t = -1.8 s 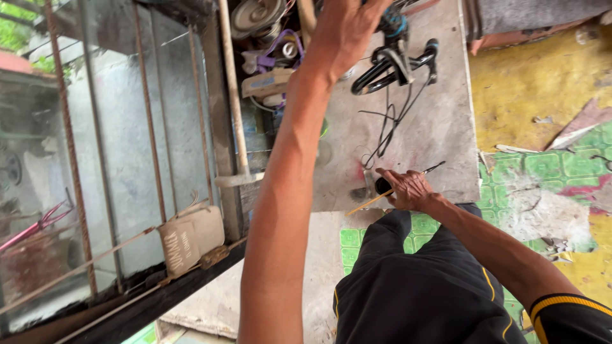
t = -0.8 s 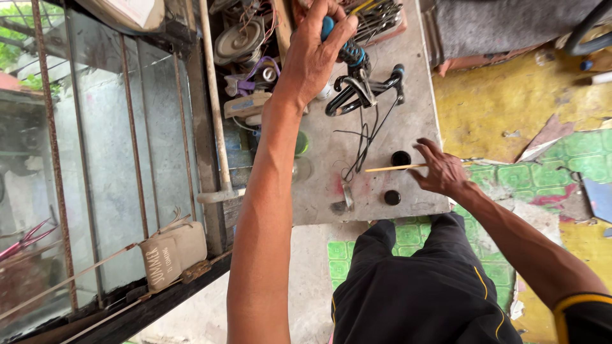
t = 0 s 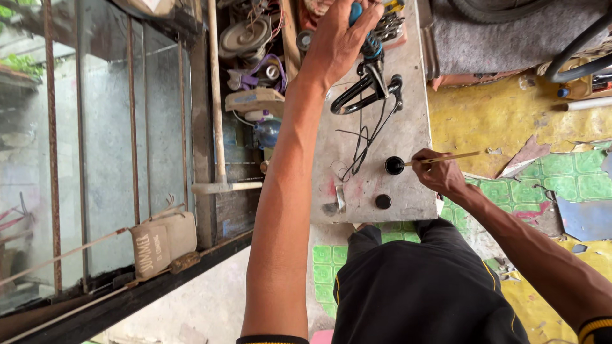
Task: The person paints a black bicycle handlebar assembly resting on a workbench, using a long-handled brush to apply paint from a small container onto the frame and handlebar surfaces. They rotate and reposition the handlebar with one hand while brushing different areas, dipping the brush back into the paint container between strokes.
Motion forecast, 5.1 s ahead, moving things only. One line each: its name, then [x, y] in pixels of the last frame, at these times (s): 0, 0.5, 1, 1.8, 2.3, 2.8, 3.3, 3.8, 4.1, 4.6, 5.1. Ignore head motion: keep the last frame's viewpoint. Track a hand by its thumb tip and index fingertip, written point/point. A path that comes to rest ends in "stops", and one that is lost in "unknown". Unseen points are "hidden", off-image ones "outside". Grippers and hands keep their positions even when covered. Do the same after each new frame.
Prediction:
black bicycle handlebar with blue grips: [371, 84] [367, 85] [365, 86] [373, 87] [382, 85] [379, 88] [380, 88] stops
long wooden-handled paintbrush: [438, 160] [420, 164] [418, 166] [527, 139] [517, 100] [507, 100] [506, 102] [513, 109] [507, 113] [519, 118] [511, 118]
left hand: [378, 10]/[368, 5] [365, 22]/outside [377, 24]/outside [367, 9]/[354, 19] [368, 7]/[356, 19] [365, 8]/[354, 22] [364, 9]/[353, 23] [368, 9]/[357, 23] [367, 8]/[356, 21] [366, 11]/[356, 25] [362, 10]/[355, 23]
right hand: [412, 159]/[410, 158] [394, 162]/[398, 160] [392, 163]/[396, 160] [492, 125]/[481, 123] [457, 81]/[445, 82] [449, 83]/[437, 88] [449, 87]/[438, 92] [453, 91]/[442, 94] [448, 98]/[439, 98] [459, 99]/[449, 101] [457, 100]/[447, 102]

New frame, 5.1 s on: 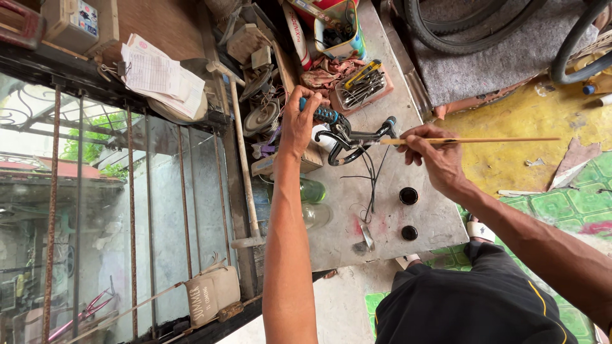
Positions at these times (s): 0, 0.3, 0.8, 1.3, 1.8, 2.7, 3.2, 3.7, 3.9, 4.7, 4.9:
black bicycle handlebar with blue grips: [352, 140] [353, 140] [353, 147] [353, 154] [350, 151] [357, 146] stops
long wooden-handled paintbrush: [459, 140] [473, 148] [442, 196] [432, 203] [440, 204] [450, 140] [450, 137] [450, 140] [451, 137] [447, 138] [443, 142]
left hand: [318, 93]/[318, 101] [320, 96]/[319, 104] [331, 97]/[332, 102] [332, 104]/[329, 106] [319, 108]/[318, 113] [326, 105]/[326, 113] [326, 105]/[324, 109] [323, 106]/[325, 110] [321, 107]/[323, 110] [315, 110]/[319, 115] [316, 110]/[319, 115]
right hand: [411, 136]/[405, 138] [420, 143]/[417, 144] [415, 195]/[416, 191] [405, 198]/[406, 195] [411, 199]/[412, 195] [400, 136]/[398, 140] [400, 133]/[398, 136] [401, 133]/[398, 138] [402, 131]/[398, 135] [398, 129]/[394, 133] [394, 132]/[391, 137]

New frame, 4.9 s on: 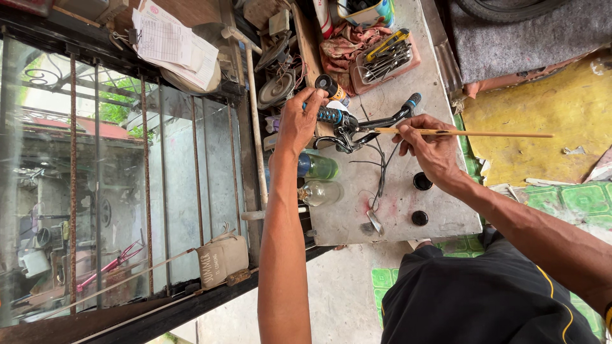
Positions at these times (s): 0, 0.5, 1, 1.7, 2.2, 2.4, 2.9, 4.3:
long wooden-handled paintbrush: [453, 133] [458, 132] [458, 131] [457, 135] [449, 145] [445, 164] [431, 178] [445, 128]
right hand: [401, 120]/[398, 124] [401, 120]/[399, 124] [403, 120]/[399, 125] [404, 127]/[400, 131] [391, 138]/[388, 138] [383, 152]/[384, 149] [377, 158]/[376, 156] [401, 121]/[398, 124]

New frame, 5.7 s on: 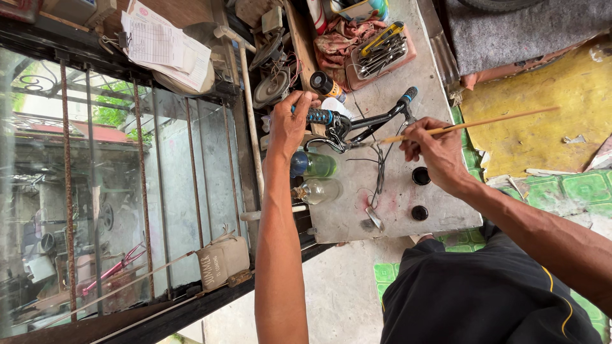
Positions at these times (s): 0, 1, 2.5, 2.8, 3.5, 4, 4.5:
left hand: [310, 92]/[317, 97] [309, 92]/[317, 96] [311, 92]/[317, 97] [311, 90]/[318, 94] [317, 87]/[324, 92] [315, 85]/[322, 88] [314, 70]/[320, 71]
right hand: [407, 125]/[403, 130] [395, 131]/[392, 136] [405, 134]/[401, 139] [405, 134]/[402, 139] [394, 135]/[393, 140] [398, 130]/[397, 134] [389, 132]/[387, 134]

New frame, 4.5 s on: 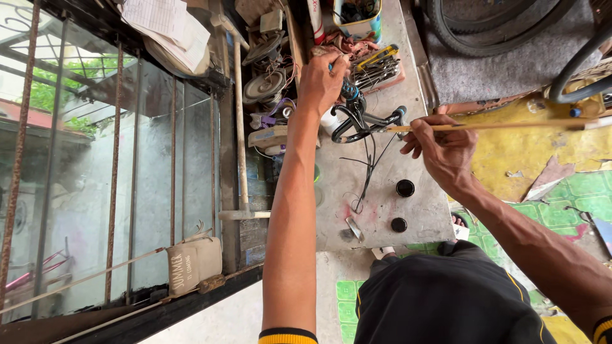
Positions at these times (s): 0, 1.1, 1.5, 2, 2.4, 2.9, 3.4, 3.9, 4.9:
black bicycle handlebar with blue grips: [363, 117] [361, 112] [358, 112] [358, 113] [356, 113] [356, 121] [369, 121] [387, 120] [406, 123]
long wooden-handled paintbrush: [488, 125] [449, 164] [445, 166] [453, 163] [459, 158] [472, 164] [480, 165] [490, 169] [504, 128]
left hand: [345, 56]/[345, 61] [360, 41]/[352, 39] [360, 39]/[351, 38] [356, 44]/[351, 44] [355, 45]/[352, 50] [339, 58]/[337, 62] [349, 64]/[347, 66] [360, 72]/[356, 70] [370, 102]/[363, 95]
right hand: [419, 122]/[414, 125] [394, 138]/[395, 137] [391, 142]/[392, 141] [393, 137]/[395, 135] [394, 134]/[396, 133] [407, 142]/[409, 139] [415, 143]/[417, 137] [428, 152]/[431, 147] [443, 128]/[435, 129]

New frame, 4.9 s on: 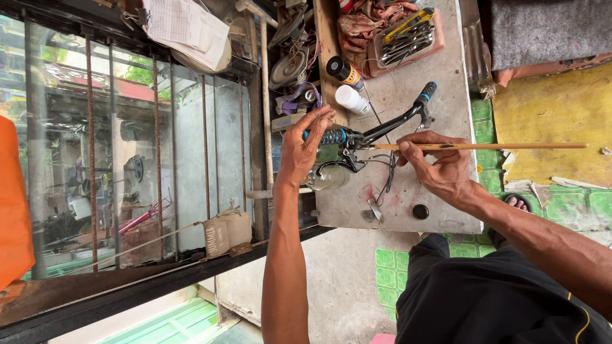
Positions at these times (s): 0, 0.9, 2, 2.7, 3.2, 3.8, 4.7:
long wooden-handled paintbrush: [472, 146] [470, 138] [476, 147] [467, 147] [473, 141] [470, 143] [497, 144]
right hand: [402, 144]/[399, 142] [402, 131]/[400, 128] [403, 145]/[400, 145] [402, 151]/[400, 150] [405, 148]/[403, 149] [406, 152]/[404, 152] [436, 140]/[429, 145]

